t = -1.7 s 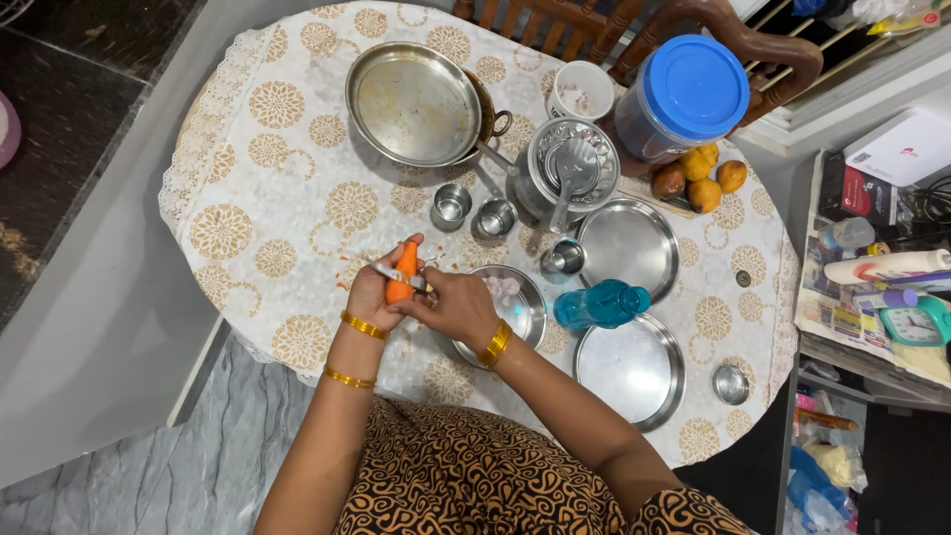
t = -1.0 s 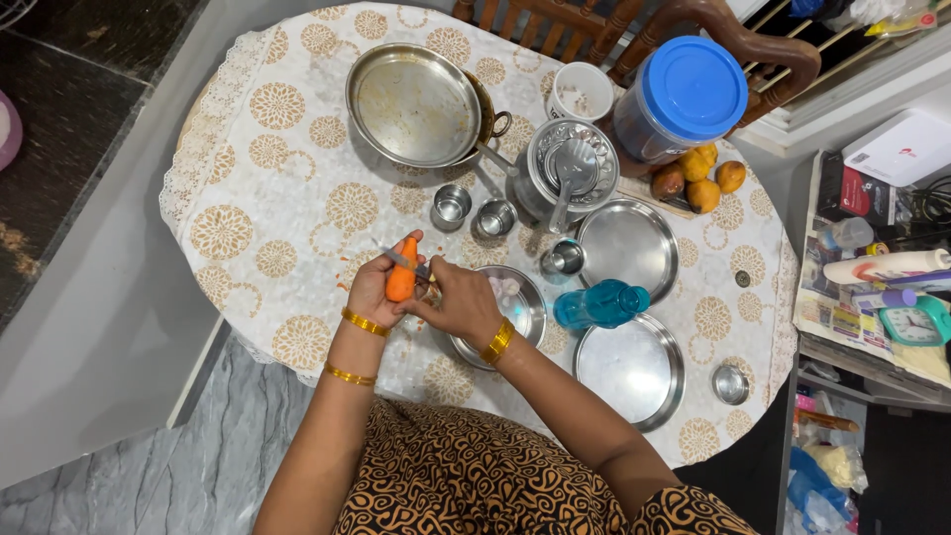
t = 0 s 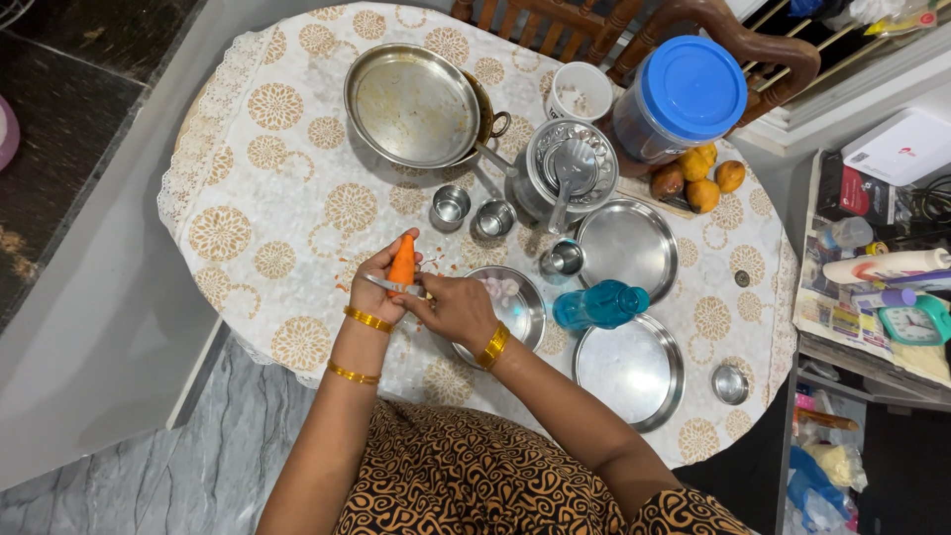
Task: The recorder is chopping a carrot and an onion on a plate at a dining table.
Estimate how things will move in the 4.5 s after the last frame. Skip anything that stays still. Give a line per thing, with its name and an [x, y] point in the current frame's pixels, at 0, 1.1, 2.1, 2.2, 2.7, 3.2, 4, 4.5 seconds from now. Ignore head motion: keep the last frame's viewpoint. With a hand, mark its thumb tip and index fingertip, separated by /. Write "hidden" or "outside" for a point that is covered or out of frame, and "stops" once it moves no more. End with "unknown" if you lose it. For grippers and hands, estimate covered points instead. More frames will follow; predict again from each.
orange carrot: [403, 266] [401, 265] [399, 268] [397, 268] [396, 269] [393, 274] [387, 289] [406, 299]
steel knife with grey handle: [413, 290] [412, 289] [413, 281] [413, 282] [414, 282] [417, 271] [443, 262] [430, 270]
left hand: [395, 240]/[413, 234] [395, 241]/[412, 232] [394, 241]/[405, 234] [394, 241]/[406, 234] [395, 241]/[403, 234] [380, 245]/[402, 238] [405, 291]/[391, 270] [383, 268]/[397, 278]
right hand: [397, 303]/[418, 285] [398, 302]/[424, 292] [398, 303]/[431, 293] [397, 303]/[436, 298] [399, 302]/[431, 296] [401, 291]/[430, 283] [428, 267]/[456, 278] [416, 284]/[416, 289]

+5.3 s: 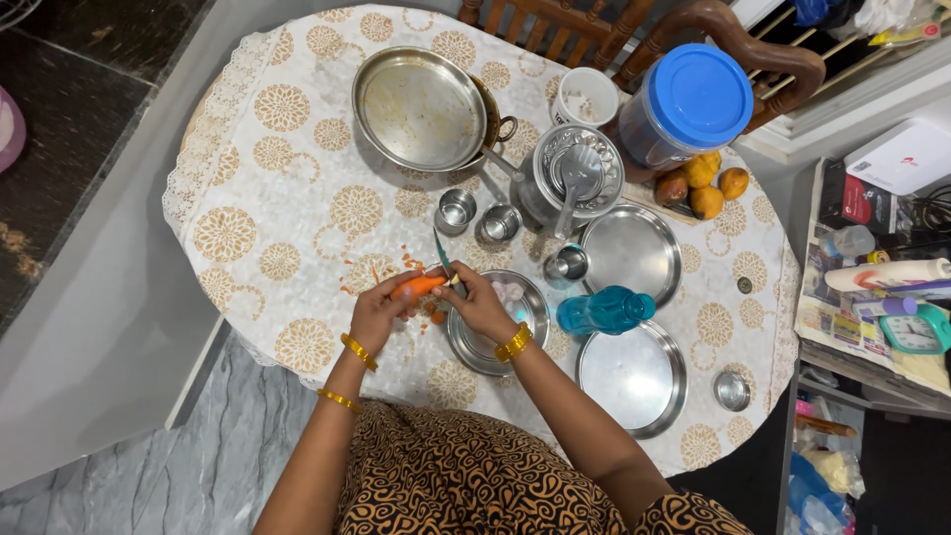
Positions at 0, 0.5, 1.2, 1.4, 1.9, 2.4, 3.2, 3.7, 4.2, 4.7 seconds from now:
orange carrot: [419, 285] [429, 291] [437, 282] [436, 289] [421, 291] [423, 297] [423, 293] [423, 293] [423, 289] [398, 277]
steel knife with grey handle: [447, 267] [456, 268] [473, 275] [472, 278] [446, 275] [430, 285] [429, 278] [427, 279] [427, 288] [441, 268]
left hand: [411, 292]/[419, 275] [394, 284]/[396, 261] [428, 295]/[422, 269] [414, 287]/[424, 274] [430, 304]/[425, 268] [428, 308]/[430, 275] [426, 301]/[426, 270] [426, 301]/[430, 272] [425, 303]/[430, 271] [376, 275]/[388, 264]
right hand: [433, 291]/[430, 278] [439, 296]/[437, 279] [453, 284]/[445, 270] [454, 286]/[445, 274] [443, 292]/[450, 290] [428, 304]/[444, 301] [422, 300]/[446, 293] [422, 301]/[448, 293] [426, 297]/[439, 303] [434, 292]/[449, 282]

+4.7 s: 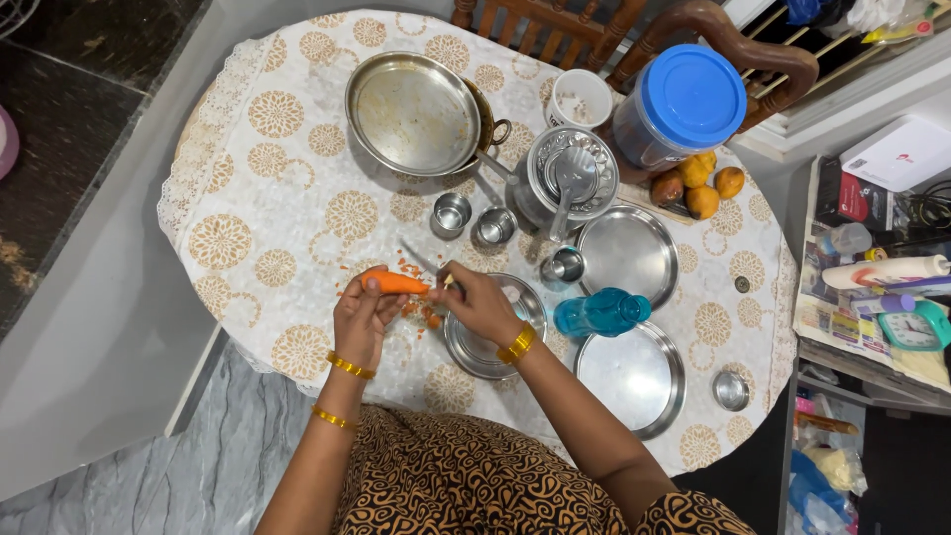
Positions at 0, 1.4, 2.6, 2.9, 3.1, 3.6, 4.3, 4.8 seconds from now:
orange carrot: [394, 282] [402, 293] [351, 318] [337, 328] [276, 357] outside outside outside
steel knife with grey handle: [437, 272] [423, 315] [413, 271] [372, 293] [300, 314] outside outside outside
left hand: [371, 280]/[384, 269] [406, 271]/[396, 284] [361, 329]/[337, 316] [347, 340]/[322, 325] [300, 358]/[280, 342] outside outside outside
right hand: [429, 296]/[445, 286] [424, 331]/[453, 319] [401, 289]/[413, 296] [352, 304]/[356, 307] [273, 338]/[285, 333] outside outside outside

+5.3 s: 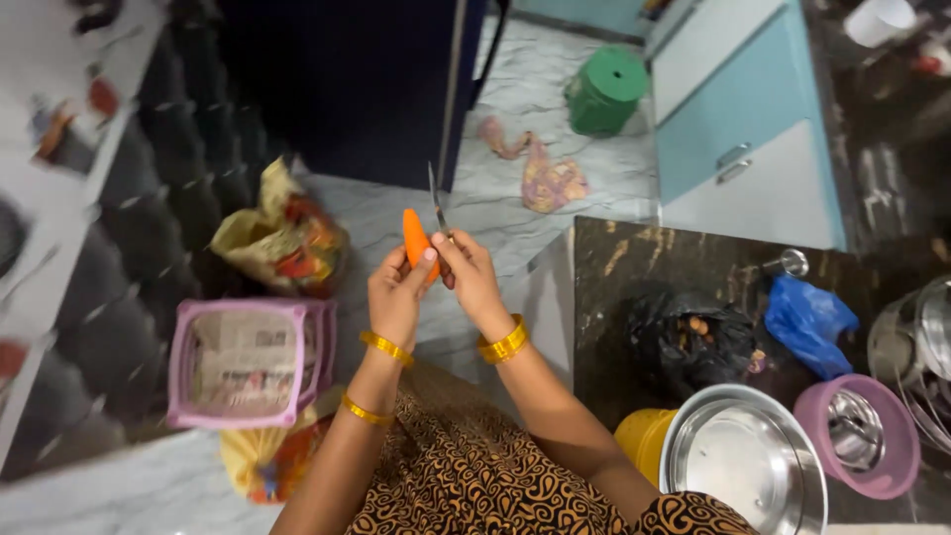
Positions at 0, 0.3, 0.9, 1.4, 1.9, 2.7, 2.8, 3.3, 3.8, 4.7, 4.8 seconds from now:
orange carrot: [419, 244] [473, 142] [580, 4] outside outside outside outside outside outside outside outside
steel knife with grey handle: [441, 220] [499, 122] outside outside outside outside outside outside outside outside outside
left hand: [428, 253]/[429, 242] [481, 148]/[483, 143] [583, 4]/[590, 8] outside outside outside outside outside outside outside outside
right hand: [441, 234]/[435, 254] [494, 130]/[482, 148] outside/[588, 16] outside outside outside outside outside outside outside outside

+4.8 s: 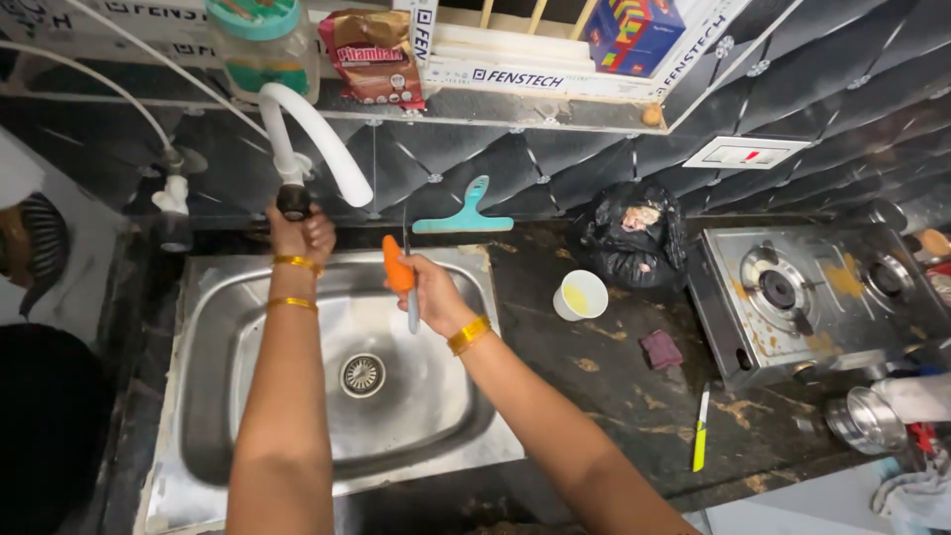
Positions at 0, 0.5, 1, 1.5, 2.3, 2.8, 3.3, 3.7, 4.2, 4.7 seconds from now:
orange carrot: [397, 265] [376, 280] [382, 302] [355, 266] [387, 294] [512, 342] [653, 416] [731, 467] outside outside
steel knife with grey handle: [410, 267] [394, 290] [399, 293] [374, 271] [385, 252] [528, 333] [667, 423] [743, 443] outside outside
left hand: [265, 196]/[311, 212] [349, 274]/[371, 283] [377, 298]/[373, 280] [269, 231]/[321, 206] [379, 289]/[381, 287] [456, 330]/[473, 333] [537, 407]/[510, 376] [621, 461]/[614, 422] outside outside
right hand: [405, 257]/[391, 267] [369, 262]/[363, 267] [356, 265]/[364, 287] [359, 234]/[352, 240] [382, 287]/[376, 271] [510, 333]/[497, 315] [656, 407]/[641, 387] [725, 473]/[731, 466] outside outside

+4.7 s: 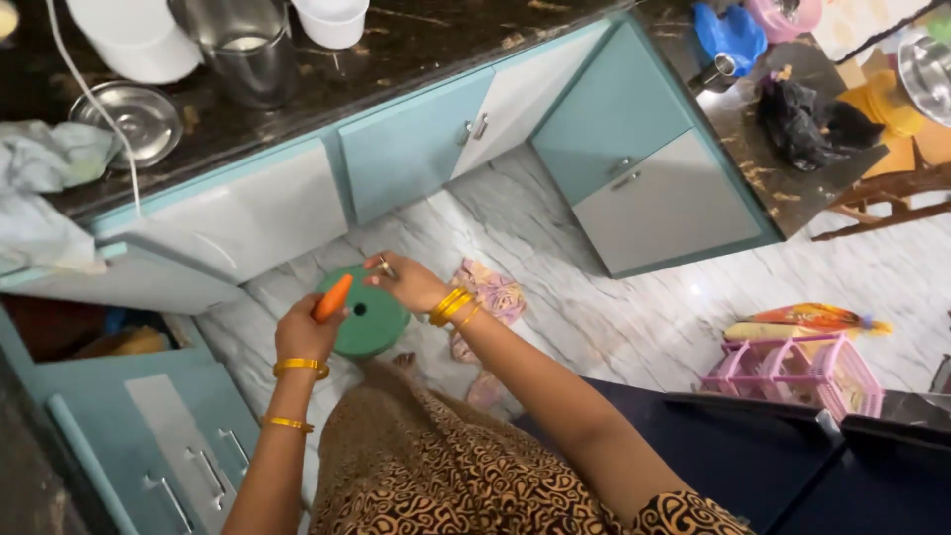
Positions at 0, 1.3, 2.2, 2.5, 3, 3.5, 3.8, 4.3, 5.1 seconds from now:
orange carrot: [333, 299] [477, 235] [898, 163] [898, 144] outside outside outside outside outside
steel knife with grey handle: [385, 266] [515, 232] [946, 180] [941, 160] outside outside outside outside outside
left hand: [347, 312]/[326, 300] [484, 247]/[469, 240] [900, 179]/[888, 170] [902, 156]/[888, 151] [949, 131]/[938, 123] outside outside outside outside
right hand: [373, 280]/[367, 267] [515, 243]/[504, 236] [930, 176]/[925, 167] [927, 157]/[926, 147] outside outside outside outside outside

